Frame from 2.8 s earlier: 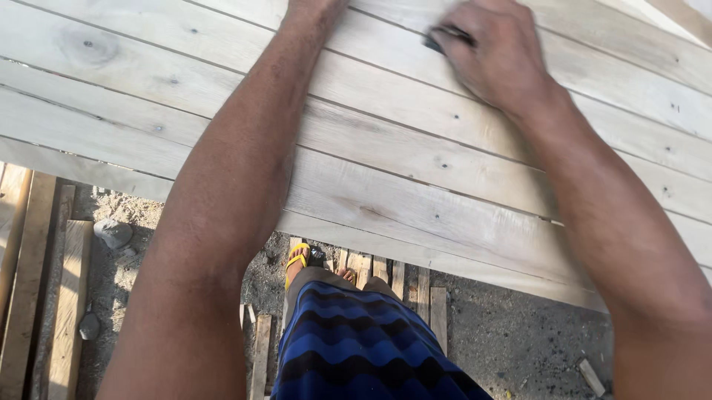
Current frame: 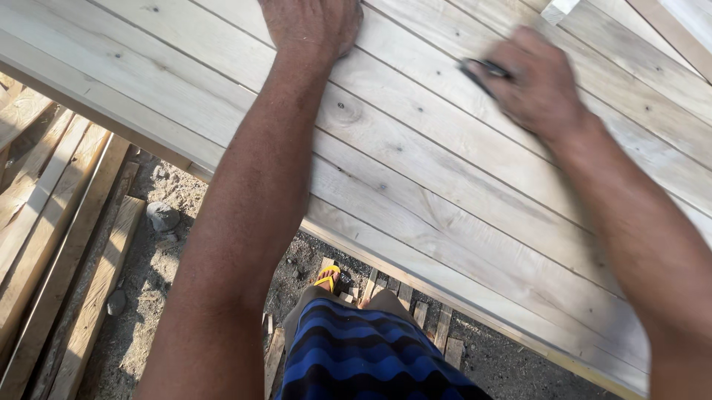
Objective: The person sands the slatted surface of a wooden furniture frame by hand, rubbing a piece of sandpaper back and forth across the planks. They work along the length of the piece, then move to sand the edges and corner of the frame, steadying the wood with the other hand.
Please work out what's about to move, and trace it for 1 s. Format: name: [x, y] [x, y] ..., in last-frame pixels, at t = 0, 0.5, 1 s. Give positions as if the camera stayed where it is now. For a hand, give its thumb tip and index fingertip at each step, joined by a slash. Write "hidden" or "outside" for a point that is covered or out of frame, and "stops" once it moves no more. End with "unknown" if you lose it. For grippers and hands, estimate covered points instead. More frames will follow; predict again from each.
dark folded sandpaper: [476, 73] [457, 73] [698, 220]
right hand: [474, 75]/[496, 75] [465, 75]/[484, 78] [685, 212]/[701, 222]

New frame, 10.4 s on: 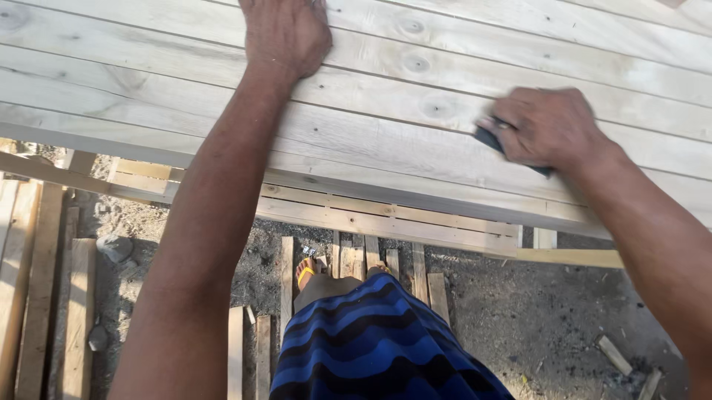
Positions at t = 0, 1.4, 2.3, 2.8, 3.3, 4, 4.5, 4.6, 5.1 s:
dark folded sandpaper: [492, 136] [543, 160] [537, 151] [542, 99] [662, 101] [668, 85] [655, 81] [644, 67] [557, 45]
left hand: [314, 5]/[307, 10] [487, 99]/[476, 45] [542, 134]/[535, 83] [530, 108]/[520, 61] [531, 107]/[527, 64] [530, 64]/[523, 14] unknown
right hand: [472, 118]/[489, 129] [557, 136]/[565, 141] [559, 139]/[570, 143] [553, 87]/[565, 87] [663, 82]/[679, 91] [671, 72]/[684, 81] [658, 48]/[668, 59] [654, 45]/[668, 56] [562, 27]/[570, 30]

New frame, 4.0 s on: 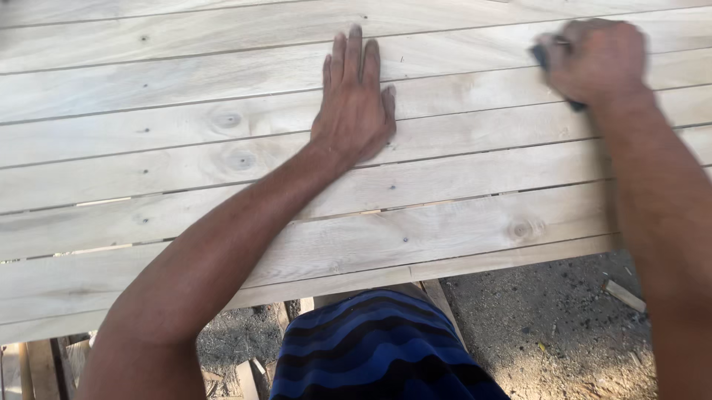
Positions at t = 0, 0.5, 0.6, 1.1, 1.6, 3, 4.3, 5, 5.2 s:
dark folded sandpaper: [543, 58] [525, 61] [512, 48] [421, 52] [355, 84] [534, 63] [572, 125] [485, 187] [406, 211]
right hand: [540, 46]/[557, 49] [514, 30]/[531, 36] [511, 27]/[530, 31] [416, 36]/[430, 33] [363, 67]/[383, 64] [513, 45]/[533, 47] [566, 111]/[580, 108] [482, 174]/[490, 172] [410, 203]/[425, 193]

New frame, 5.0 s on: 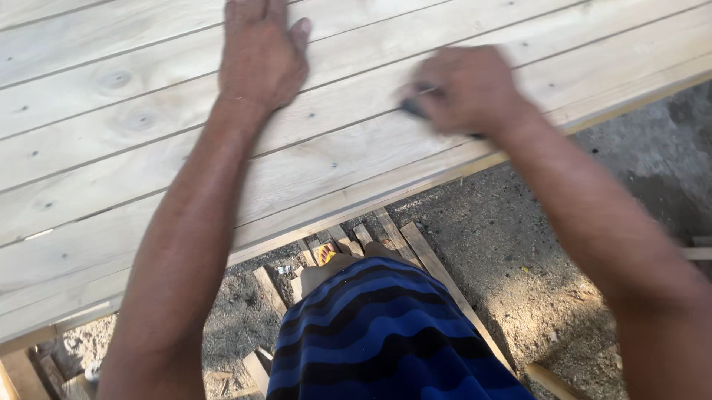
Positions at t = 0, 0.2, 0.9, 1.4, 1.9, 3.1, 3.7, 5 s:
dark folded sandpaper: [416, 108] [346, 152] [446, 118] [519, 94] [402, 138] [596, 74] [650, 61] [365, 147]
left hand: [305, 28]/outside [289, 33]/outside [434, 78]/[418, 37] [415, 77]/[409, 47] [385, 49]/[385, 35] [577, 84]/[564, 43] [583, 94]/[581, 56] [377, 138]/[308, 166]
right hand: [409, 93]/[419, 91] [346, 140]/[363, 130] unknown

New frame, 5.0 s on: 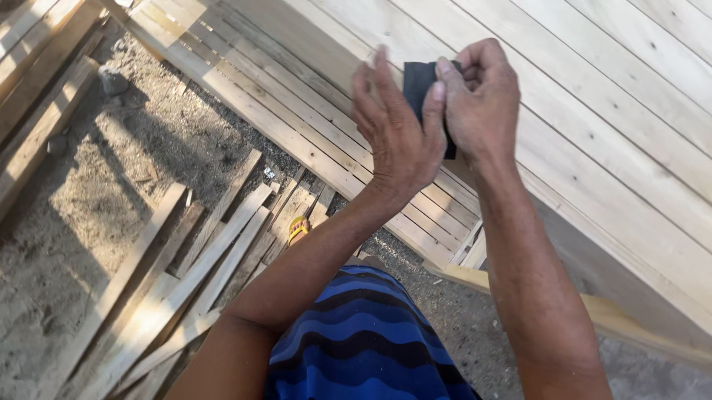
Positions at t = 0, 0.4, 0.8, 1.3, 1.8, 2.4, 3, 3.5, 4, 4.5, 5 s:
dark folded sandpaper: [423, 91] [478, 141] [429, 118] [376, 92] [284, 10] outside outside outside outside outside outside
left hand: [436, 89]/[379, 49] [479, 122]/[494, 73] [431, 70]/[428, 24] [390, 78]/[382, 23] outside outside outside outside outside outside outside
right hand: [445, 65]/[455, 71] [490, 76]/[477, 80] [542, 120]/[550, 110] [493, 104]/[497, 73] [348, 24]/outside [294, 58]/outside [285, 48]/outside [270, 31]/outside outside [242, 6]/outside [293, 23]/outside

